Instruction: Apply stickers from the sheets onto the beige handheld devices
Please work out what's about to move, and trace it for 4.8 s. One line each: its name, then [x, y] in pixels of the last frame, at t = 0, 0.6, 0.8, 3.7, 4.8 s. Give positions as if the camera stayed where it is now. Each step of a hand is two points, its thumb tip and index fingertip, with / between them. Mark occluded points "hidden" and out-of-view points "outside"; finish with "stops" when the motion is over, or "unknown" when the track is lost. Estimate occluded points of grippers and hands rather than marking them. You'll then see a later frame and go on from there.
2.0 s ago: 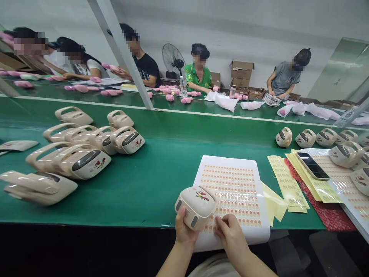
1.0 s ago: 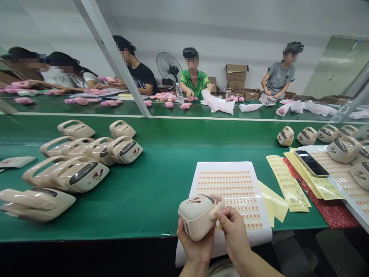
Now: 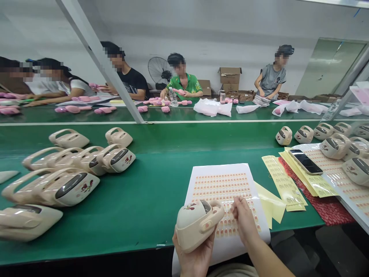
beige handheld device with handle: [198, 225] [213, 235] [213, 234] [130, 137] [130, 137]
beige handheld device with handle: [28, 222] [28, 222] [28, 222] [174, 206] [176, 222]
left hand: [177, 224]/[190, 207] [210, 255]/[209, 211] [207, 256]/[208, 213] [166, 190]/[176, 181] [161, 225]/[170, 209]
right hand: [232, 197]/[234, 204] [221, 223]/[220, 209] [222, 223]/[220, 211] unknown

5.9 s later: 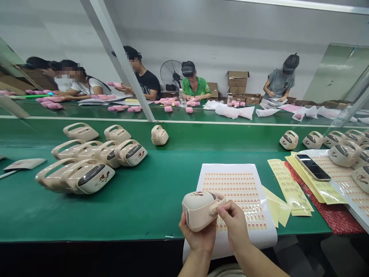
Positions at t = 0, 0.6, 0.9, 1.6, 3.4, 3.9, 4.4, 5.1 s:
beige handheld device with handle: [160, 135] [160, 135] [160, 135] [160, 135] [160, 135] [160, 135] [186, 128] [203, 165]
beige handheld device with handle: [201, 210] [202, 211] [206, 212] [219, 230] [269, 139] [278, 139] [287, 139] [287, 139]
left hand: [183, 212]/[193, 197] [185, 213]/[194, 196] [189, 212]/[200, 198] [207, 260]/[220, 208] unknown
right hand: [216, 206]/[219, 213] [216, 208]/[219, 213] [229, 196]/[232, 196] [228, 221]/[223, 211] [275, 137]/[273, 139] [274, 143]/[280, 138] [261, 180]/[259, 172] [246, 202]/[243, 195]

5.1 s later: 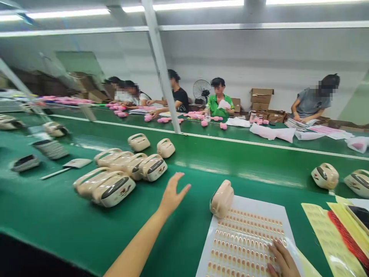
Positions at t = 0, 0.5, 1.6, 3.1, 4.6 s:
beige handheld device with handle: [153, 168] [157, 168] outside outside outside
left hand: [188, 185]/[185, 174] [159, 164]/[155, 158] outside/[173, 265] outside outside

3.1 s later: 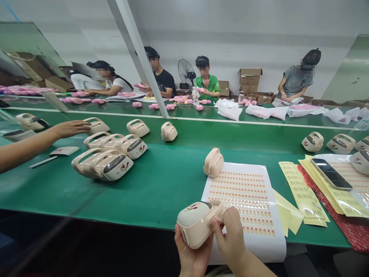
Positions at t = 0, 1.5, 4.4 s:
beige handheld device with handle: [199, 223] [224, 236] hidden
left hand: [181, 222]/[189, 211] [223, 255]/[224, 210] unknown
right hand: [215, 219]/[214, 229] [233, 228]/[228, 216] [299, 197]/[300, 204]

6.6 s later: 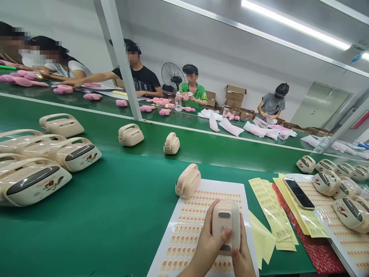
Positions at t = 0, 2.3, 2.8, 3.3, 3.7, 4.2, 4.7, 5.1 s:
beige handheld device with handle: [188, 181] hidden hidden [208, 221] [209, 220] [215, 217] [213, 217] [198, 229]
beige handheld device with handle: [226, 225] [258, 158] stops
right hand: [236, 242]/[240, 215] [279, 209]/[278, 210] [277, 212]/[278, 212] [275, 212]/[276, 211] [275, 207]/[277, 215] [227, 219]/[227, 222] [233, 217]/[231, 212] [218, 248]/[224, 197]

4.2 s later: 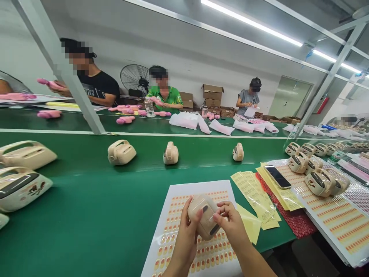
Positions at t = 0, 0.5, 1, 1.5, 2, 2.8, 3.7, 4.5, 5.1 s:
beige handheld device with handle: [204, 216] [203, 217] [186, 233] [101, 225] [32, 192] [45, 190] stops
beige handheld device with handle: [171, 154] [171, 154] [171, 154] [171, 154] [171, 154] [179, 180] [195, 214] [204, 208] [198, 209]
left hand: [199, 206]/[191, 197] [191, 205]/[195, 201] [148, 251]/[178, 215] [80, 204]/[70, 216] [10, 185]/outside [158, 214]/[158, 192] [183, 204]/[192, 203] [198, 201]/[192, 193] [194, 201]/[188, 194]
right hand: [213, 215]/[214, 217] [219, 211]/[217, 207] [206, 244]/[208, 195] [174, 211]/[178, 189] [189, 197]/[191, 184] [187, 174]/[187, 178] [259, 200]/[260, 203] [225, 201]/[228, 206] [214, 200]/[214, 206]

